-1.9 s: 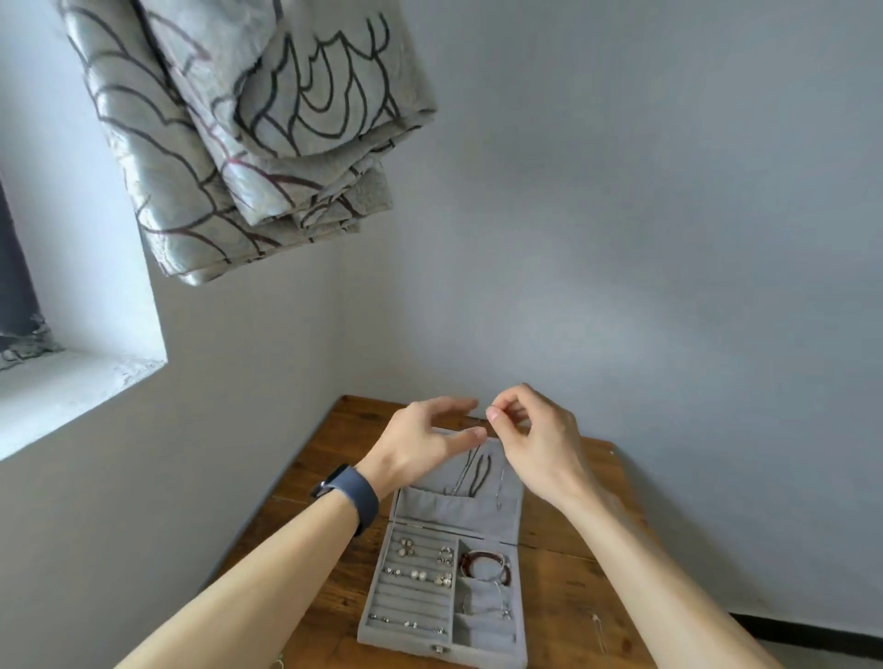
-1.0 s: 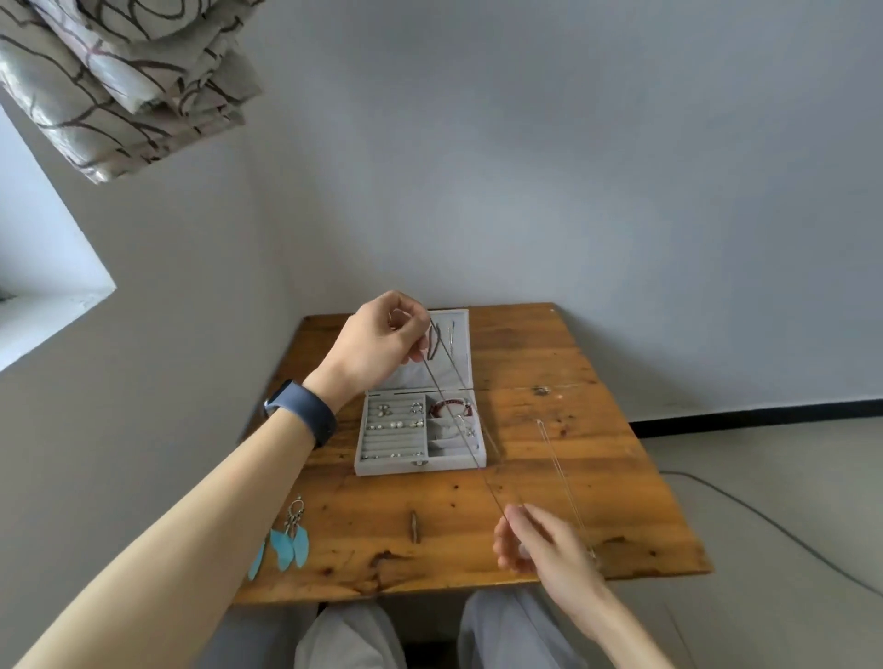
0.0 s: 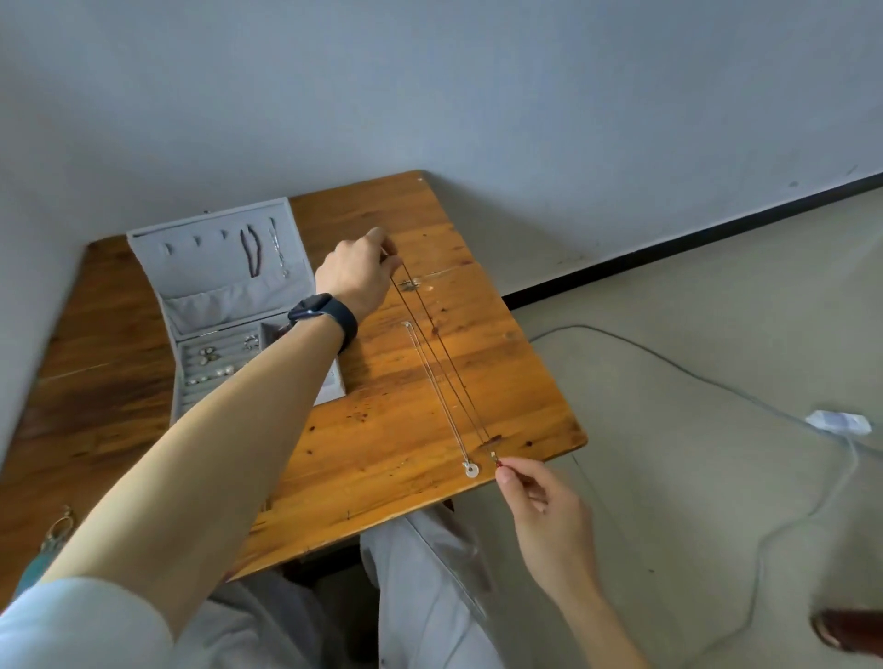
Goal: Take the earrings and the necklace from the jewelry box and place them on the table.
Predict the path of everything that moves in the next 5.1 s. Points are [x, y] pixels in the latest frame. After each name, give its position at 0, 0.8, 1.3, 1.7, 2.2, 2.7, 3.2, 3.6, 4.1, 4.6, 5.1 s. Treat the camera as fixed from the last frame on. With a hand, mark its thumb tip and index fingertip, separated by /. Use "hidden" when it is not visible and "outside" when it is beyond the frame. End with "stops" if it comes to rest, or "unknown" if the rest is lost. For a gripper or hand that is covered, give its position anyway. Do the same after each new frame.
brown cord necklace with white disc pendant: [444, 360] [451, 373] [453, 371] [456, 378] stops
dark red beaded necklace: [251, 251] [251, 251] [251, 251] [251, 251] [251, 251] [251, 251] [251, 251] [241, 244] [147, 192] [158, 278] [234, 375]
left hand: [398, 254]/[392, 252] [418, 282]/[417, 283] [420, 277]/[418, 272] [402, 326]/[398, 295] [308, 380]/[301, 335] [182, 322]/[166, 280] [167, 270]/[116, 216] [160, 271]/[121, 222] [153, 224]/[112, 148] [93, 133]/[109, 149] [117, 255]/[154, 263]
right hand: [501, 472]/[495, 466] [496, 459]/[499, 453] [498, 462]/[498, 453] [495, 418]/[488, 399] [362, 359]/[352, 335] [266, 266]/[258, 248] [262, 240]/[239, 230] [248, 207]/[235, 204] [145, 112]/[147, 115] [116, 145]/[106, 102] [267, 424]/[257, 444]

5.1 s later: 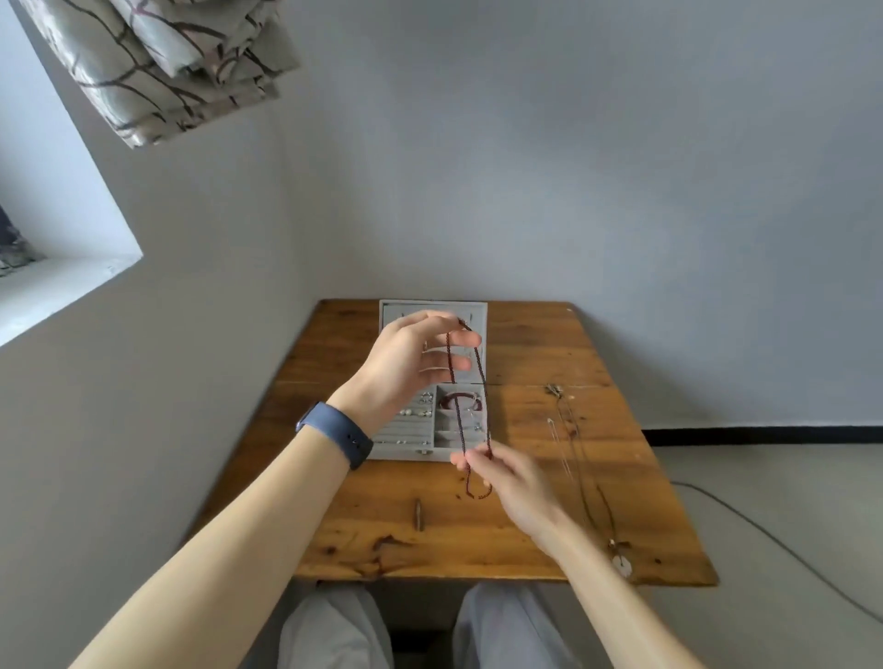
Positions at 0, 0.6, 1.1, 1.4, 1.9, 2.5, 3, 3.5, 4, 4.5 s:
dark red beaded necklace: [470, 410] [490, 501] [562, 527] [602, 522] [607, 496] [602, 503] [605, 494] [600, 500] [596, 503] [600, 460]
left hand: [452, 320]/[461, 328] [451, 413]/[462, 409] [521, 431]/[512, 430] [568, 425]/[550, 421] [603, 406]/[593, 405] [606, 413]/[594, 410] [595, 407]/[596, 408] [583, 405]/[596, 412] [586, 407]/[597, 413] [556, 438]/[564, 417]
right hand: [467, 454]/[454, 467] [554, 593]/[540, 587] [636, 635]/[625, 625] [680, 631]/[673, 633] [658, 580]/[653, 579] [643, 574]/[658, 587] [635, 549]/[703, 568] [643, 573]/[716, 577] [659, 578]/[715, 579] [639, 540]/[648, 509]

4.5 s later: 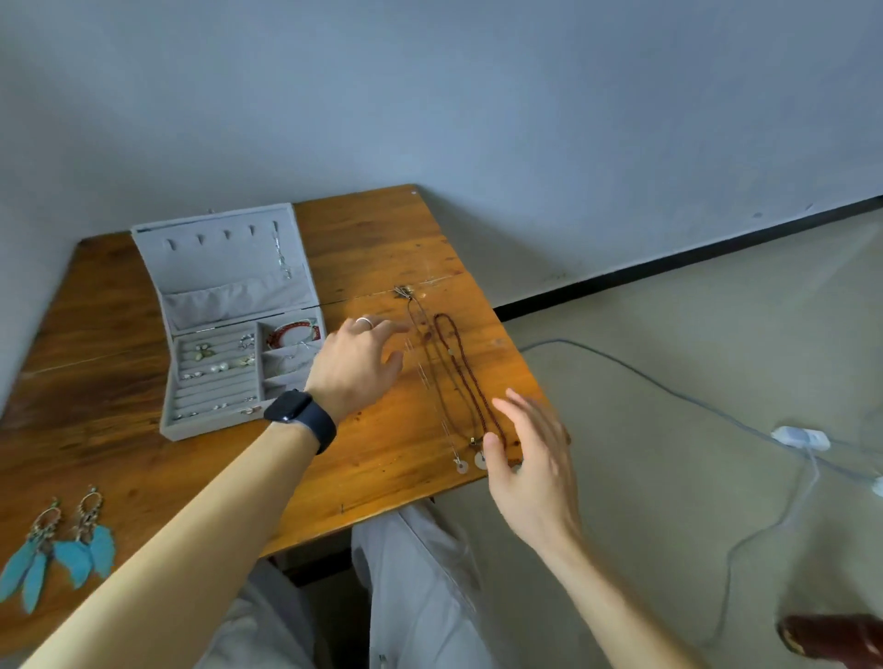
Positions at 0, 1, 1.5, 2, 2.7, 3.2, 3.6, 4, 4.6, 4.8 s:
thin silver chain necklace with small charm: [280, 251] [280, 251] [280, 255] [271, 253] [235, 186] [205, 245] [241, 357] [262, 422] [263, 451] [270, 457]
left hand: [399, 351]/[406, 324] [175, 278]/[142, 218] [160, 272]/[109, 205] [154, 271]/[101, 203] [156, 251]/[104, 186] [194, 189]/[196, 191] [228, 330]/[232, 338] [178, 400]/[181, 407] [191, 392]/[219, 382] [213, 397]/[243, 387]
right hand: [491, 436]/[497, 401] [297, 250]/[280, 229] [293, 240]/[271, 232] [294, 218]/[256, 219] [239, 130]/[234, 136] [184, 174]/[183, 176] [243, 321]/[228, 319] [312, 407]/[296, 423] [312, 493]/[298, 475] [325, 508]/[303, 489]

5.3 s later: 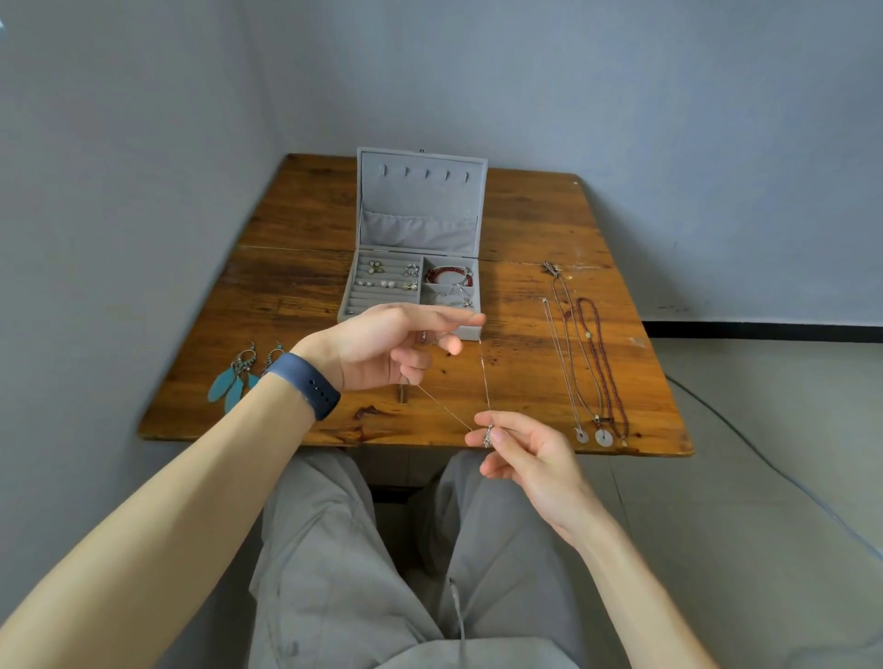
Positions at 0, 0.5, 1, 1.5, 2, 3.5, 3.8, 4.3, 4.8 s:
thin silver chain necklace with small charm: [458, 385] [475, 387] [466, 389] [463, 395] [497, 388] [647, 385] stops
left hand: [454, 327]/[481, 320] [453, 346]/[472, 328] [440, 340]/[449, 319] [432, 338]/[450, 321] [459, 332]/[471, 328] [619, 320]/[623, 328] [633, 322]/[633, 327] [631, 318]/[636, 327] [624, 321]/[633, 330]
right hand: [492, 432]/[476, 416] [522, 418]/[514, 397] [510, 436]/[508, 409] [505, 441]/[502, 425] [529, 449]/[521, 438] [657, 437]/[667, 444] [654, 437]/[671, 438] [660, 432]/[696, 424] [660, 442]/[690, 432]

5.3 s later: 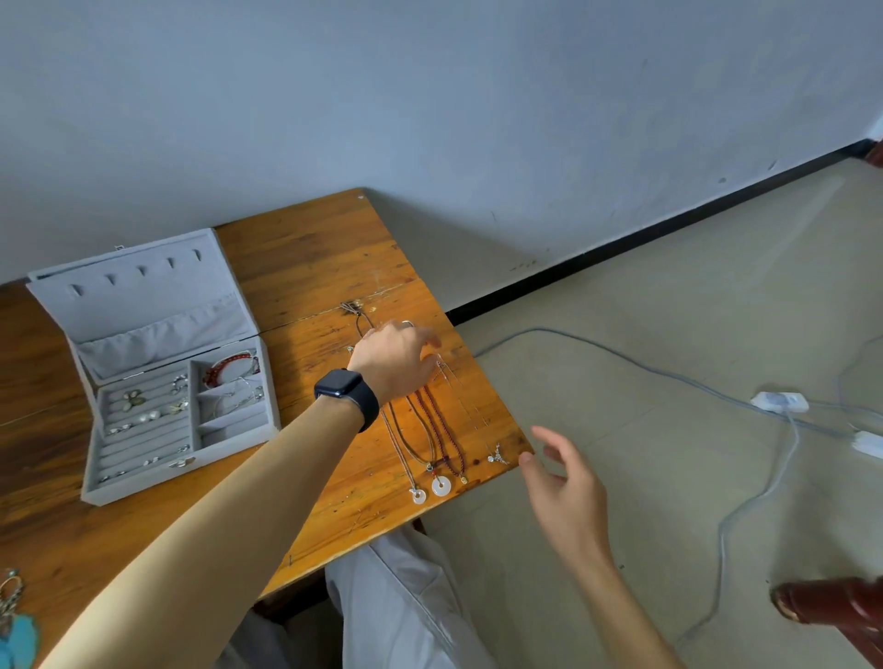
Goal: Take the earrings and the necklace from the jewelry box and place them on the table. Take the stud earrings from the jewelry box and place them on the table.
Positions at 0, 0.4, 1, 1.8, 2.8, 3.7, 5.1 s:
pearl drop earring: [128, 400] [128, 400] [128, 400] [126, 401] [8, 443] outside [118, 565]
pearl drop earring: [138, 397] [138, 397] [138, 397] [135, 395] [122, 387] outside [134, 561]
left hand: [432, 350]/[436, 341] [363, 401]/[362, 359] [144, 465]/[131, 419] [107, 394]/[120, 383] [1, 436]/outside outside [103, 542]/[113, 537]
right hand: [521, 456]/[525, 430] [449, 427]/[438, 401] [228, 437]/[209, 412] [122, 381]/[124, 379] [108, 378]/[112, 384] [104, 659]/[87, 663] [126, 540]/[127, 532]

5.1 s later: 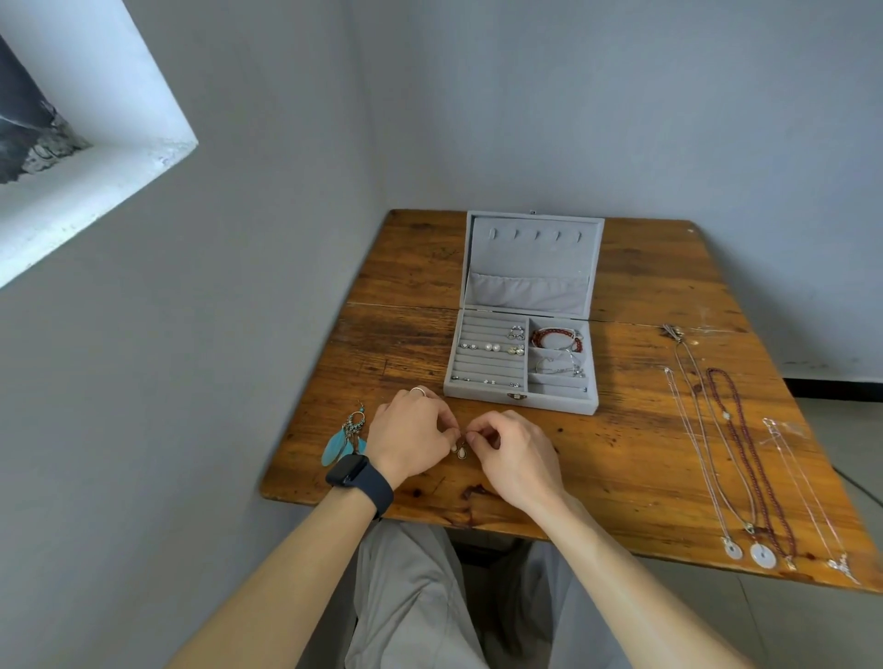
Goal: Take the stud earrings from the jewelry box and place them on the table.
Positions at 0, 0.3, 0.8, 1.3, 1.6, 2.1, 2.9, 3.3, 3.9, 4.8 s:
small silver earring: [513, 331] [513, 331] [513, 331] [513, 331] [513, 331] [513, 331] [483, 301] [444, 362] [470, 450] [483, 489]
small silver earring: [520, 331] [520, 331] [520, 331] [520, 331] [520, 331] [520, 331] [521, 326] [520, 324] [541, 462] [518, 497]
left hand: [459, 424]/[460, 424] [460, 426]/[458, 430] [463, 424]/[457, 428] [452, 403]/[451, 380] [462, 362]/[459, 335] [498, 318]/[496, 312] [480, 297]/[480, 299] [438, 352]/[445, 346] [464, 433]/[472, 428] [482, 471]/[485, 465]
right hand: [469, 431]/[467, 426] [469, 432]/[465, 424] [477, 431]/[475, 419] [503, 437]/[493, 419] [520, 380]/[510, 366] [529, 316]/[521, 310] [520, 314]/[522, 314] [523, 313]/[517, 319] [545, 448]/[537, 439] [523, 486]/[516, 476]

